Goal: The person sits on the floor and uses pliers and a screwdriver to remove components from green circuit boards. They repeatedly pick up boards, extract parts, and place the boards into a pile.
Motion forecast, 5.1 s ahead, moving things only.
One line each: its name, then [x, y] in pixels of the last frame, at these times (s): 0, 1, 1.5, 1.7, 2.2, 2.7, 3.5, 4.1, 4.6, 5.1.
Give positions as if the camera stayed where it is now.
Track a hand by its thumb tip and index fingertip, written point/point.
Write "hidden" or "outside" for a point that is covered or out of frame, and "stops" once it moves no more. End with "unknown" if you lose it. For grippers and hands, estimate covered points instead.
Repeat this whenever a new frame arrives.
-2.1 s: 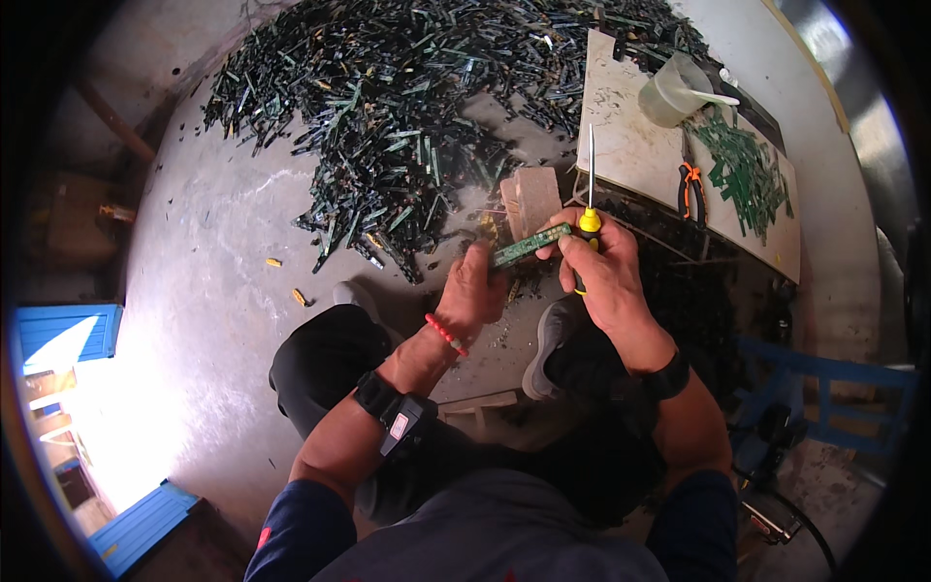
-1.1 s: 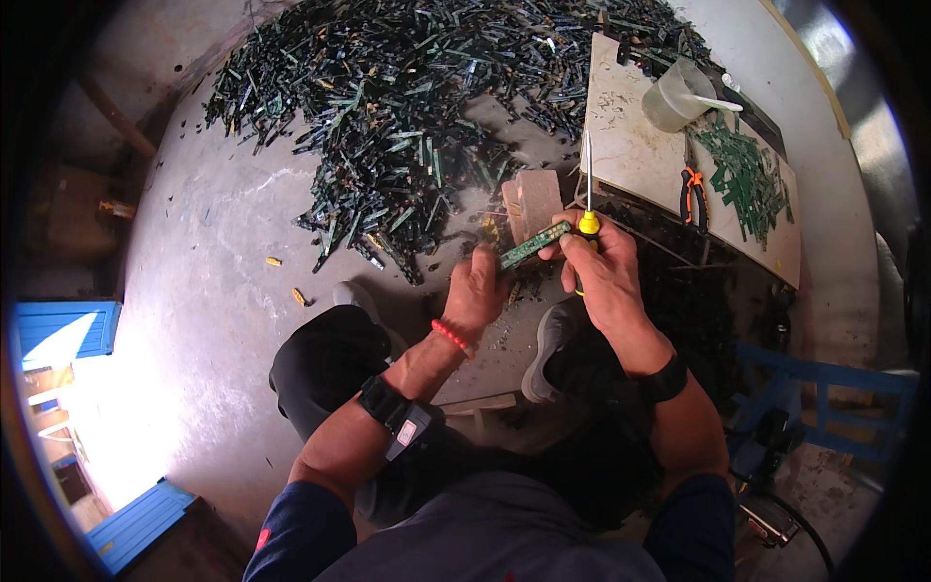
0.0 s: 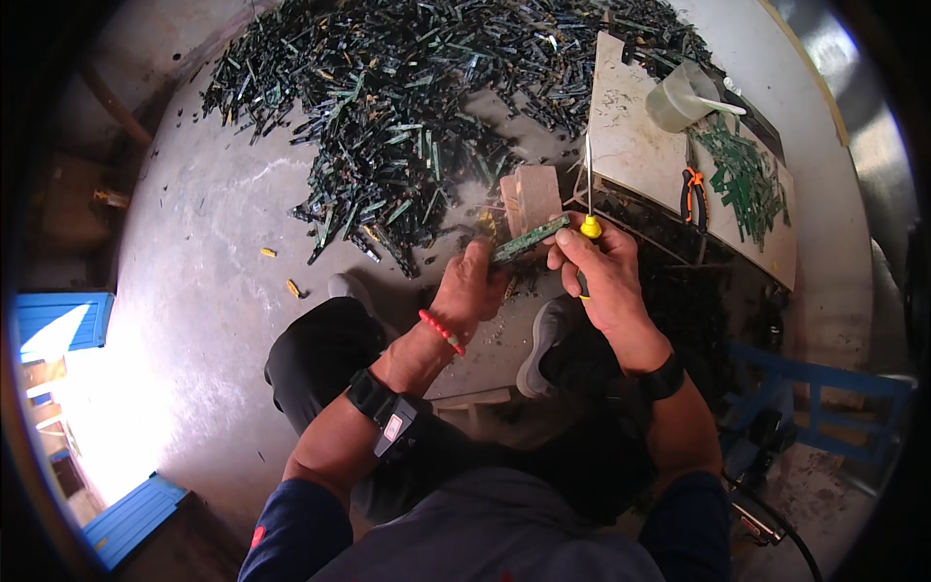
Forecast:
yellow and black screwdriver: [591, 227] [583, 224] [578, 220] [578, 218] [583, 224] [577, 226] [651, 258] [634, 276] [616, 271] [602, 273]
green circuit board strip: [529, 240] [533, 240] [531, 239] [531, 239] [534, 251] [520, 247] [514, 240] [525, 264] [524, 256] [517, 250]
left hand: [491, 237]/[489, 278] [493, 243]/[495, 270] [490, 242]/[492, 279] [488, 242]/[491, 279] [488, 248]/[484, 287] [488, 249]/[484, 282] [472, 238]/[462, 273] [487, 253]/[482, 280] [482, 248]/[468, 282] [470, 270]/[475, 261]
right hand: [566, 231]/[558, 225] [563, 233]/[551, 221] [562, 227]/[548, 223] [560, 228]/[549, 225] [569, 245]/[557, 229] [566, 236]/[554, 230] [667, 267]/[654, 246] [645, 283]/[636, 264] [632, 274]/[619, 265] [616, 276]/[604, 268]

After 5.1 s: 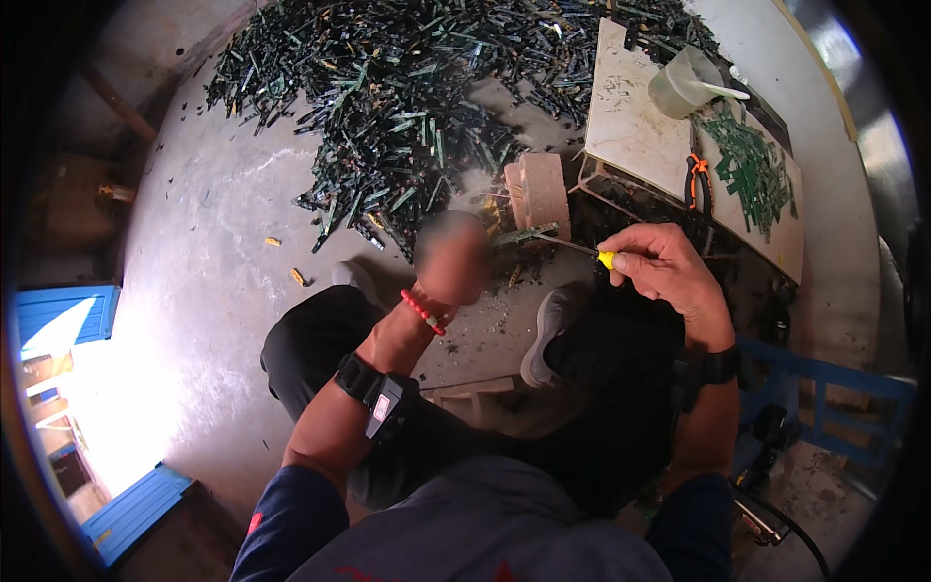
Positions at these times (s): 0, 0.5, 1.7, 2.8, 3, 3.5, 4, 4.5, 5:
yellow and black screwdriver: [605, 259] [600, 256] [602, 253] [656, 255] [652, 254] [648, 258] [625, 270] [594, 297] [554, 298]
green circuit board strip: [521, 236] [517, 225] [516, 225] [523, 246] [522, 248] [524, 251] [529, 267] [501, 286] [476, 265]
left hand: [473, 255]/[478, 247] [475, 252]/[477, 236] [471, 230]/[458, 268] [482, 234]/[468, 275] [483, 235]/[468, 279] [484, 238]/[468, 281] [488, 248]/[473, 283] [466, 227]/[470, 274] [441, 201]/[462, 235]
right hand: [619, 262]/[607, 254] [615, 256]/[599, 249] [614, 256]/[604, 245] [672, 256]/[656, 244] [668, 255]/[652, 244] [662, 256]/[646, 249] [636, 271]/[622, 262] [606, 289]/[592, 286] [567, 297]/[550, 290]

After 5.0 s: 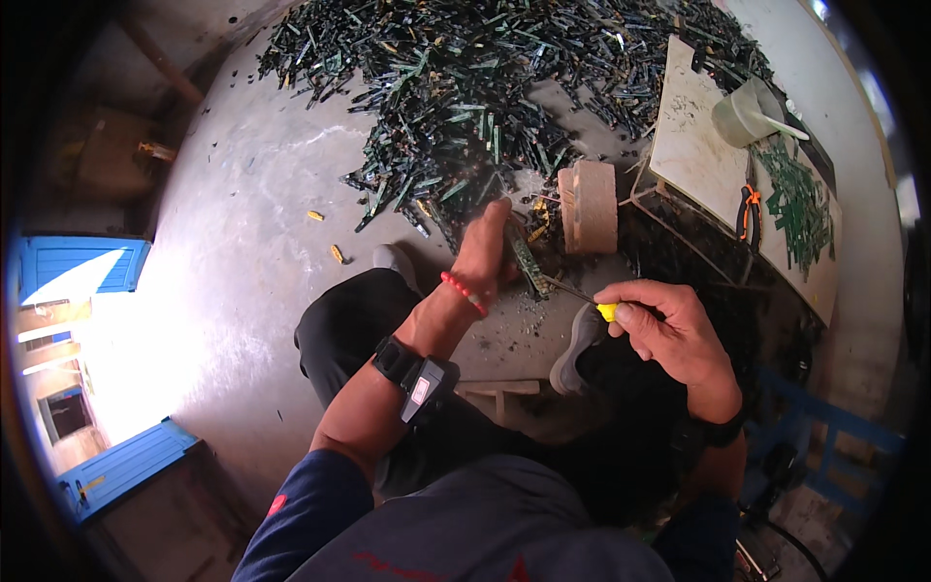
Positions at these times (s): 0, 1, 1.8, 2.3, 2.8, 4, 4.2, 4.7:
yellow and black screwdriver: [607, 310] [555, 305] [553, 297] [599, 252] [599, 289] [571, 289] stops
green circuit board strip: [528, 266] [510, 257] [505, 253] [501, 257] [497, 270] [492, 279] [495, 279] [505, 278]
left hand: [501, 198]/[518, 234] [457, 194]/[479, 211] [450, 189]/[473, 206] [478, 195]/[492, 219] [493, 198]/[528, 228] [488, 199]/[515, 237] [496, 200]/[501, 245] [485, 194]/[506, 237]
right hand: [619, 310]/[603, 301] [571, 310]/[563, 292] [575, 291]/[558, 283] [608, 260]/[604, 243] [607, 292]/[605, 278] [576, 294]/[577, 279] [588, 288]/[578, 286] [575, 287]/[568, 284]

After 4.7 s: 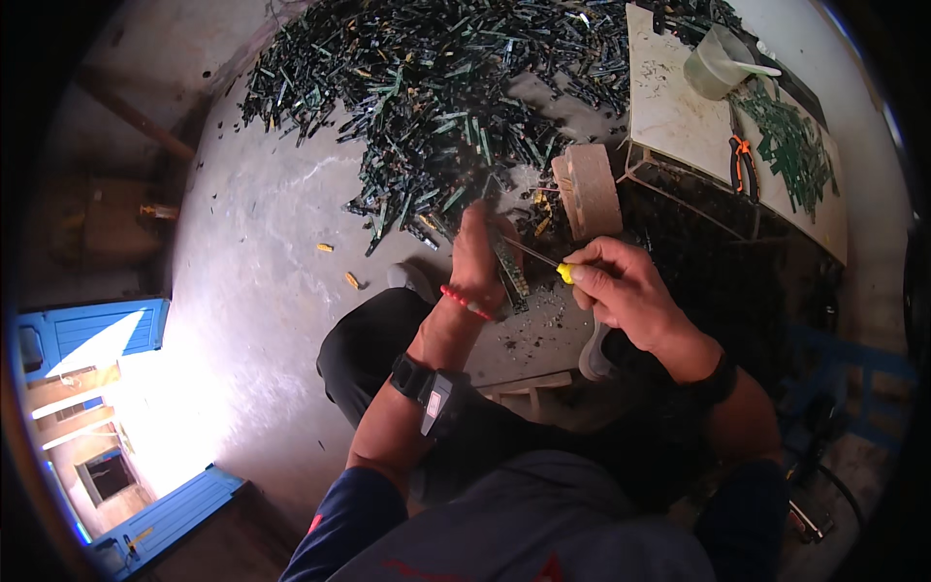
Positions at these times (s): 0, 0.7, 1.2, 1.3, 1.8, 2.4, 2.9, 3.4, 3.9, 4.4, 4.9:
yellow and black screwdriver: [566, 272] [551, 276] [553, 269] [537, 265] [549, 274] [721, 166] [753, 139] [757, 146] stops
green circuit board strip: [511, 275] [508, 268] [509, 268] [509, 269] [500, 262] [468, 258] [503, 271] [527, 272] [563, 264] [572, 233] [576, 231]
left hand: [477, 198]/[505, 236] [470, 201]/[497, 227] [470, 203]/[503, 230] [471, 204]/[500, 228] [465, 201]/[493, 234] [457, 207]/[473, 242] [501, 214]/[515, 252] [515, 224]/[544, 234] [524, 218]/[565, 219] [541, 223]/[564, 265] [552, 225]/[567, 268]
right hand: [577, 272]/[570, 270] [563, 296]/[551, 280] [556, 277]/[552, 264] [557, 290]/[548, 271] [564, 268]/[551, 267] [719, 177]/[719, 157] [758, 148]/[764, 132] [537, 306]/[529, 239] [549, 247]/[553, 216] [559, 235]/[553, 217] [570, 236]/[558, 224]

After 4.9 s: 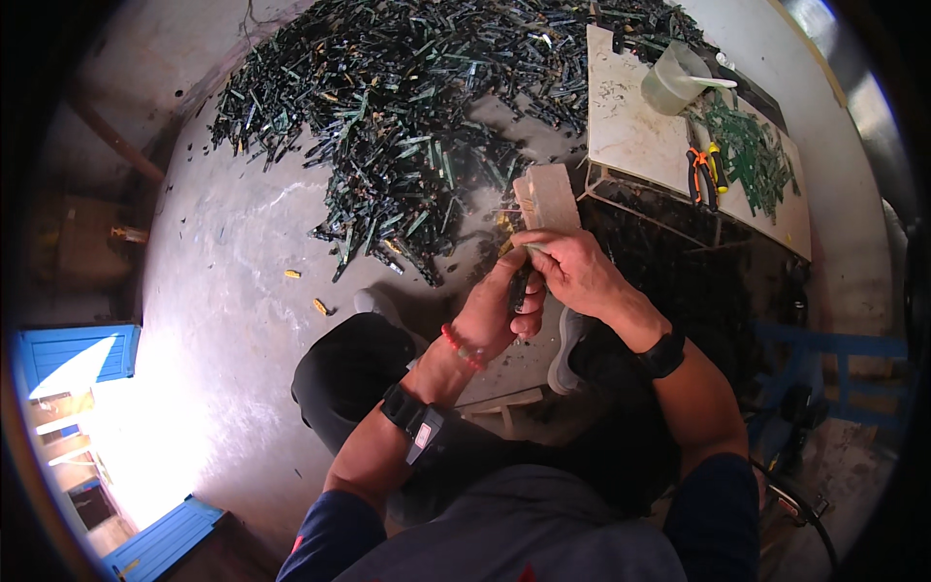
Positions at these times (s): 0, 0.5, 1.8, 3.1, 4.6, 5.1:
green circuit board strip: [537, 250] [546, 207] [571, 211] [772, 271] [573, 279] [570, 276]
left hand: [513, 245]/[530, 286] [526, 250]/[533, 291] [526, 264]/[534, 302] [523, 264]/[534, 301] [544, 273]/[549, 318] [541, 266]/[545, 314]
right hand: [531, 255]/[519, 244] [534, 233]/[529, 251] [559, 226]/[541, 231] [762, 289]/[763, 290] [582, 279]/[578, 272] [580, 270]/[574, 267]

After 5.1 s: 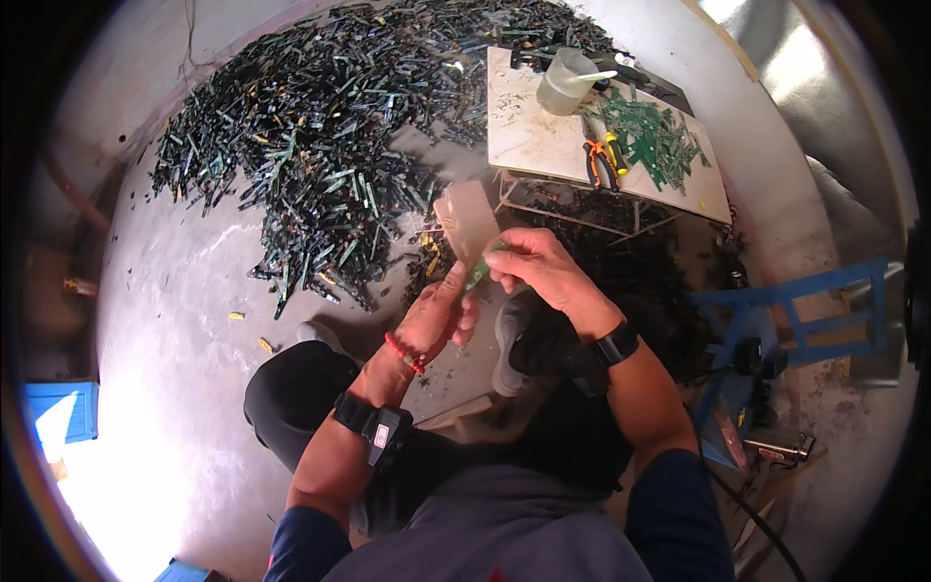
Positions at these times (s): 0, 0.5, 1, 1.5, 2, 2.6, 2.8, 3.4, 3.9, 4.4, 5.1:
orange and black pliers: [596, 153] [597, 149] [596, 157] [554, 221] [514, 247] [511, 248] [510, 250] [513, 240] [566, 184] [605, 154] [584, 159]
green circuit board strip: [484, 268] [474, 257] [471, 251] [456, 239] [444, 237] [449, 241] [449, 241] [448, 244] [452, 241] [457, 244] [465, 250]
left hand: [456, 263]/[467, 307] [452, 259]/[459, 298] [453, 258]/[459, 294] [440, 248]/[454, 290] [431, 247]/[443, 288] [439, 251]/[446, 293] [439, 252]/[446, 295] [432, 250]/[443, 296] [435, 250]/[443, 290] [437, 250]/[447, 287] [453, 277]/[451, 285]
right hand: [492, 259]/[488, 260] [584, 168]/[612, 160] [585, 174]/[610, 168] [566, 239]/[547, 246] [535, 275]/[525, 234] [535, 274]/[522, 237] [538, 274]/[526, 242] [536, 251]/[537, 232] [558, 209]/[568, 201] [597, 168]/[621, 160] [473, 226]/[474, 240]

